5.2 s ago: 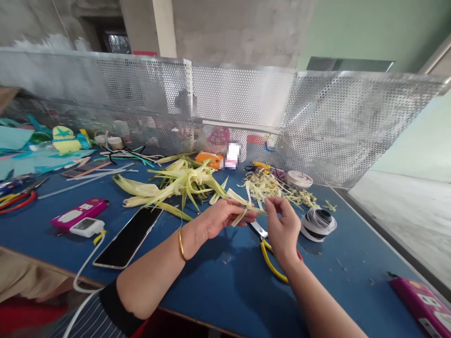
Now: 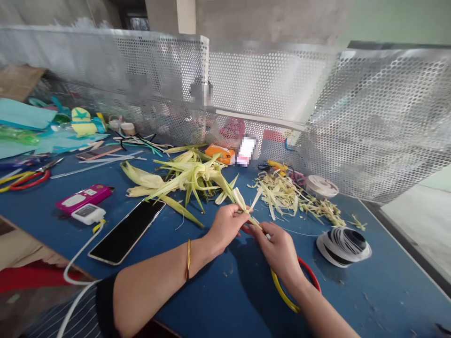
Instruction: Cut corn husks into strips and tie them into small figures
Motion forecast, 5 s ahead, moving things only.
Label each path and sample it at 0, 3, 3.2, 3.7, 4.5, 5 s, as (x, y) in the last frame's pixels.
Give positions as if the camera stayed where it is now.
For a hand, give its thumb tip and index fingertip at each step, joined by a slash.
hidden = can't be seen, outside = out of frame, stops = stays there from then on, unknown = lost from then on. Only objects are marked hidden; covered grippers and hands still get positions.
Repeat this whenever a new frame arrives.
small tied corn husk figure: (249, 214) hidden hidden hidden (250, 240) (250, 240)
left hand: (251, 214)/(254, 211) (271, 244)/(273, 240) (269, 228)/(263, 233) (260, 220)/(259, 228) (252, 206)/(252, 207) (222, 186)/(225, 180)
right hand: (252, 224)/(257, 242) (265, 246)/(255, 208) (322, 227)/(273, 195) (331, 223)/(264, 198) (255, 241)/(252, 229) (224, 273)/(231, 279)

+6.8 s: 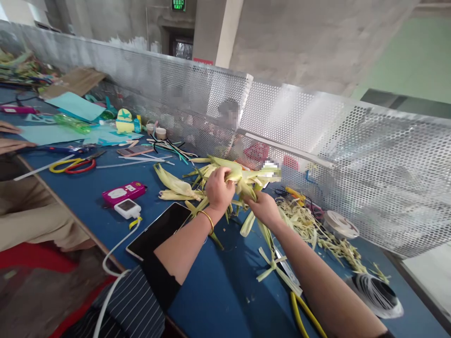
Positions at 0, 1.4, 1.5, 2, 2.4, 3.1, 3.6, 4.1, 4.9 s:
large bunch of corn husks: (242, 179) (254, 190) (253, 189) (245, 186) (244, 182) (249, 188) (246, 192) stops
left hand: (229, 179)/(231, 173) (249, 184)/(252, 188) (249, 184)/(251, 187) (243, 184)/(245, 182) (240, 181)/(239, 183) (239, 174)/(237, 178) (247, 175)/(242, 186) (239, 171)/(242, 184) (245, 183)/(243, 189)
right hand: (247, 197)/(248, 202) (267, 192)/(261, 193) (268, 190)/(262, 189) (252, 196)/(254, 193) (264, 189)/(264, 183) (268, 183)/(268, 179) (249, 182)/(248, 184) (253, 183)/(254, 186) (254, 183)/(254, 184)

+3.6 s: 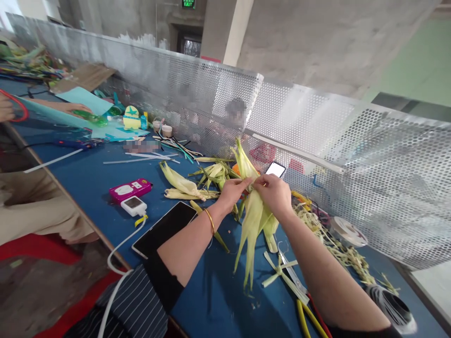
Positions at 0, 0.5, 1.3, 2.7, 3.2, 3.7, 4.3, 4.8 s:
large bunch of corn husks: (254, 194) (255, 196) (254, 197) (263, 187) (263, 190) (260, 191) stops
left hand: (255, 176)/(249, 188) (247, 172)/(248, 185) (253, 185)/(250, 190) (266, 202)/(258, 207) (245, 187)/(242, 192) (252, 199)/(248, 202) (249, 190)/(249, 195) (250, 188)/(251, 195)
right hand: (256, 184)/(256, 185) (261, 185)/(262, 188) (262, 185)/(262, 186) (278, 183)/(276, 182) (286, 187)/(290, 185) (273, 189)/(271, 187) unknown

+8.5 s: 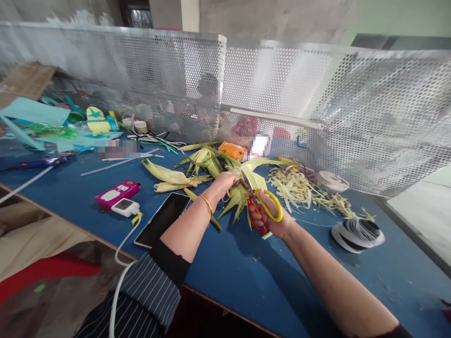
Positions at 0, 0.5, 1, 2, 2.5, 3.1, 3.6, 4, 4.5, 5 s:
scissors with red and yellow handles: (254, 195) (253, 196) (253, 198) (260, 198) (346, 272) (352, 276) stops
large bunch of corn husks: (246, 184) (247, 183) (248, 184) (244, 193) (255, 190) (252, 160) (218, 158) stops
left hand: (244, 176)/(240, 179) (243, 181)/(242, 182) (243, 183)/(243, 185) (226, 163)/(226, 166) (252, 183)/(241, 185) (247, 147)/(245, 150) (217, 150)/(213, 148) (250, 163)/(246, 173) (253, 194)/(256, 193) (271, 184)/(271, 189)
right hand: (256, 189)/(251, 198) (254, 191)/(251, 200) (253, 193)/(250, 202) (278, 189)/(256, 199) (336, 275)/(339, 256) (334, 280)/(334, 263) (334, 280)/(335, 265) (332, 276)/(335, 265) (334, 274)/(336, 263) (314, 213)/(308, 208)

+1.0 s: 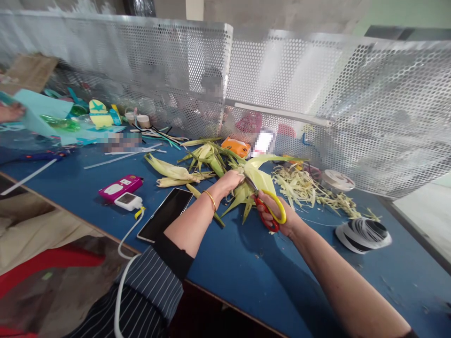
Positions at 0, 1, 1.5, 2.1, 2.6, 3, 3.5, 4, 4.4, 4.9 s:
scissors with red and yellow handles: (258, 195) (269, 196) (353, 273) (359, 277) stops
large bunch of corn husks: (252, 181) (249, 190) (259, 187) (257, 157) (222, 154) stops
single pale corn husk leaf: hidden hidden hidden (265, 194) (265, 194) (265, 194) (261, 192) (263, 187) (278, 197) (288, 203)
left hand: (246, 179)/(246, 182) (229, 159)/(229, 163) (255, 180)/(244, 182) (252, 143)/(249, 146) (220, 145)/(216, 143) (254, 160)/(249, 170) (256, 191)/(259, 191) (276, 181)/(275, 186) (287, 198)/(279, 195) (278, 195)/(273, 196)
right hand: (256, 191)/(254, 199) (284, 187)/(260, 196) (339, 274)/(342, 256) (337, 279)/(336, 262) (336, 280)/(337, 264) (334, 275)/(338, 264) (337, 273)/(339, 262) (319, 212)/(313, 207) (293, 198)/(284, 200) (307, 196)/(302, 203)

